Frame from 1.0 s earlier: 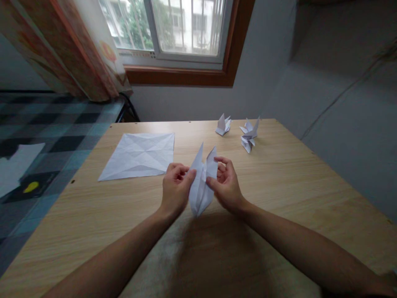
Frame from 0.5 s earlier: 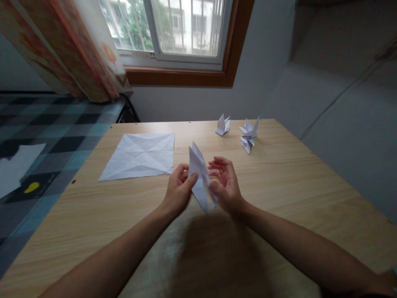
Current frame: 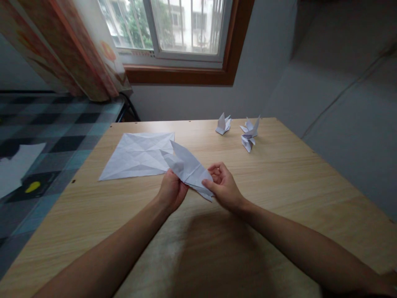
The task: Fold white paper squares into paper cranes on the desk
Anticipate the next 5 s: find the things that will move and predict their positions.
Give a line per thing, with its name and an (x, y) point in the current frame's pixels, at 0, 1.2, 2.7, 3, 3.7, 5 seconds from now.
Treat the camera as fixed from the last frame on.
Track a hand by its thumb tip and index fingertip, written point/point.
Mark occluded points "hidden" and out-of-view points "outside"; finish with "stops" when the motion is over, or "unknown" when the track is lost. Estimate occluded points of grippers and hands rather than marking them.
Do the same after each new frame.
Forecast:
white origami paper crane: (189, 171) (193, 168) (202, 172) (206, 177) (202, 172) (203, 173)
left hand: (193, 165)/(192, 160) (190, 165)/(182, 164) (199, 173)/(200, 175) unknown
right hand: (202, 181)/(210, 171) (207, 171)/(211, 179) (204, 174)/(209, 173) (206, 176)/(210, 176) (210, 171)/(212, 172) (204, 179)/(211, 174)

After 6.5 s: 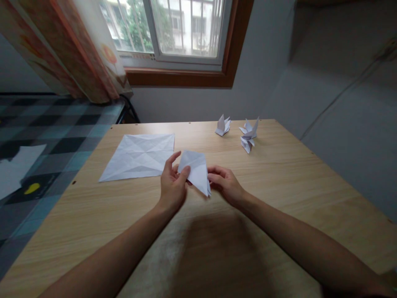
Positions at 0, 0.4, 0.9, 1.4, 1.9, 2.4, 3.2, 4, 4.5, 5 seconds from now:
white origami paper crane: (195, 171) (204, 176) (210, 181) (207, 182) (199, 175) (215, 173) (220, 181) (178, 162) (144, 156) (140, 154)
left hand: (191, 166)/(182, 154) (199, 174)/(194, 157) (206, 183)/(197, 162) (195, 171)/(191, 172) (187, 169)/(182, 171) (193, 175)/(192, 172) (199, 180)/(194, 185) (161, 139)/(153, 136) (167, 152)/(162, 142) (175, 149)/(164, 143)
right hand: (206, 177)/(203, 175) (208, 174)/(211, 162) (215, 170)/(217, 178) (221, 155)/(221, 166) (207, 182)/(210, 153) (231, 157)/(225, 156) (233, 167)/(225, 161) (205, 141)/(208, 139) (171, 147)/(175, 140) (214, 141)/(214, 130)

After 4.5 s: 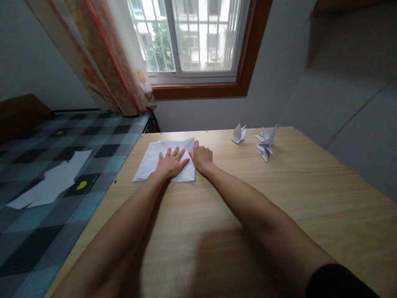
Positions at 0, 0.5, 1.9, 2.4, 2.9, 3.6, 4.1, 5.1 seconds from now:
white origami paper crane: (239, 134) (239, 134) (234, 133) (232, 162) (225, 172) (227, 170) (229, 168) (230, 177)
left hand: (187, 157)/(183, 148) (194, 155)/(184, 149) (187, 154)/(189, 154) (225, 176)/(213, 162) (220, 175)/(216, 168) (226, 187)/(224, 182) (227, 185)/(222, 177) (225, 185)/(218, 171)
right hand: (190, 152)/(194, 146) (230, 147)/(230, 137) (231, 136)/(232, 134) (225, 162)/(222, 161) (220, 180)/(222, 176) (222, 185)/(228, 180) (223, 183)/(228, 176) (224, 183)/(227, 176)

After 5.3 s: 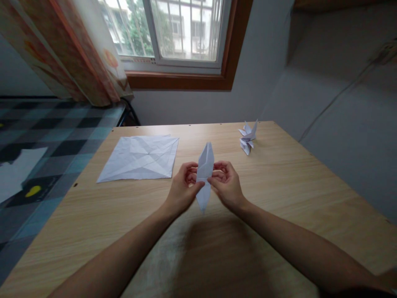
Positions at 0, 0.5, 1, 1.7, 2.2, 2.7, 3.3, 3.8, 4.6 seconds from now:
white origami paper crane: (205, 176) (205, 182) (206, 185) (203, 188) (210, 176) (207, 174) (209, 177) (205, 177) (205, 178)
left hand: (205, 183)/(199, 167) (206, 182)/(198, 170) (202, 184)/(198, 181) (202, 195)/(201, 184) (196, 173)/(191, 161) (209, 185)/(200, 164) (208, 182)/(208, 183) (207, 179)/(202, 176) (206, 180)/(195, 180)
right hand: (206, 180)/(214, 168) (208, 179)/(209, 180) (208, 179)/(209, 181) (206, 186)/(210, 192) (211, 175)/(214, 172) (207, 176)/(215, 173) (204, 185)/(209, 183) (207, 177)/(214, 169) (207, 178)/(211, 172)

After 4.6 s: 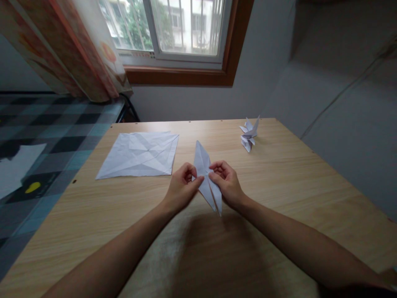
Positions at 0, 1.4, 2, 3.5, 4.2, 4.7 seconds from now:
white origami paper crane: (205, 175) (208, 184) (203, 172) (205, 172) (207, 170) (202, 171)
left hand: (206, 177)/(194, 177) (209, 181)/(199, 175) (199, 171)/(189, 163) (200, 172)/(197, 175) (206, 182)/(209, 168) (195, 172)/(197, 168)
right hand: (207, 175)/(211, 170) (212, 182)/(211, 168) (210, 170)/(213, 166) (209, 172)/(212, 166) (211, 169)/(208, 166) (209, 173)/(203, 164)

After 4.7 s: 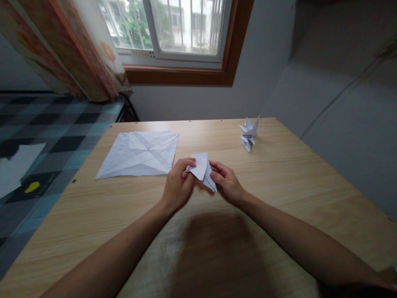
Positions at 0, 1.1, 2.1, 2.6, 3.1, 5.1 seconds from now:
white origami paper crane: (202, 171) (204, 165) (210, 164) (202, 153) (210, 161) (142, 151)
left hand: (195, 171)/(197, 167) (189, 163)/(185, 157) (196, 176)/(195, 178) (183, 166)/(183, 160) (190, 166)/(180, 150) (160, 152)/(160, 148)
right hand: (209, 173)/(203, 164) (219, 163)/(218, 163) unknown

